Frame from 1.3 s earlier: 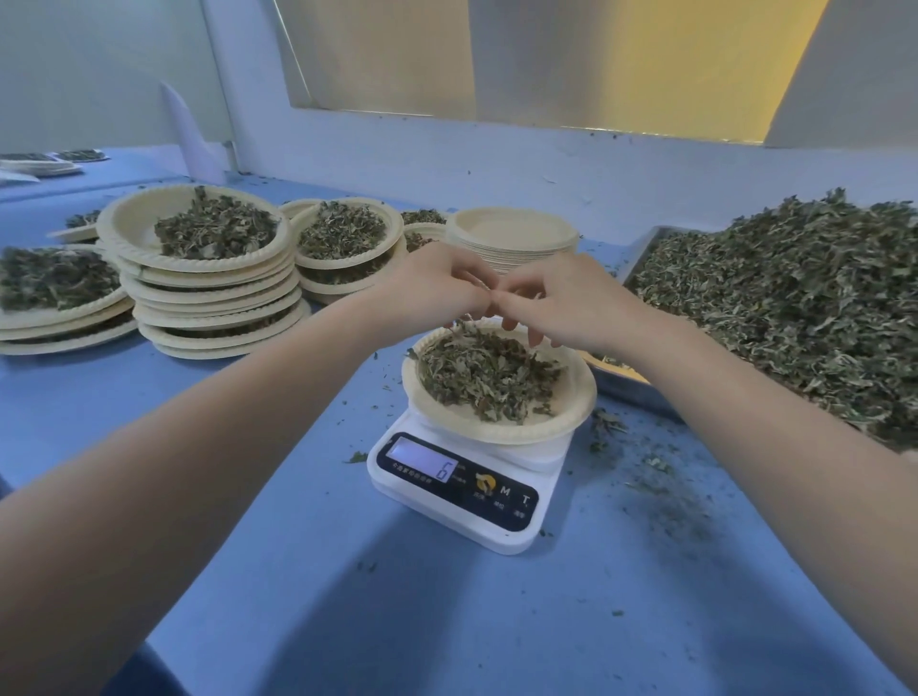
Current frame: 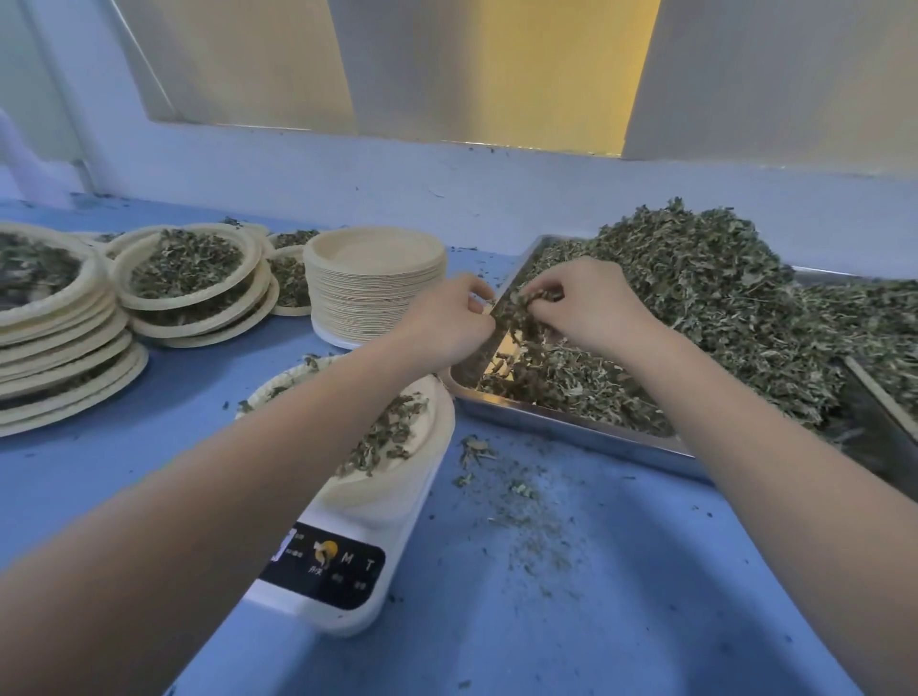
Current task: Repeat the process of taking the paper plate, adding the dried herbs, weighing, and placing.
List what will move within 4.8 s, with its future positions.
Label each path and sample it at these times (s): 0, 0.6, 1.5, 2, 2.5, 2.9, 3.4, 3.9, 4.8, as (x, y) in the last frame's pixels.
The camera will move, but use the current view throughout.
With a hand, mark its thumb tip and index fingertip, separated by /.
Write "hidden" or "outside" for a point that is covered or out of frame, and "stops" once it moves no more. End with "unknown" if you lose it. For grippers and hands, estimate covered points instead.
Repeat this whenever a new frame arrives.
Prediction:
paper plate of dried herbs: (349, 423) (349, 423) (349, 423) (349, 423) (347, 425) (347, 420) (177, 324) outside outside
left hand: (480, 315)/(495, 292) (248, 312)/(315, 315) (264, 341)/(297, 311) (269, 339)/(297, 318) (283, 348)/(285, 350) (308, 358)/(307, 363) (116, 239)/(135, 271) outside outside
right hand: (534, 300)/(517, 296) (329, 357)/(311, 309) (331, 406)/(335, 327) (351, 436)/(347, 345) (376, 493)/(350, 352) (380, 514)/(349, 331) (172, 418)/(173, 232) outside outside

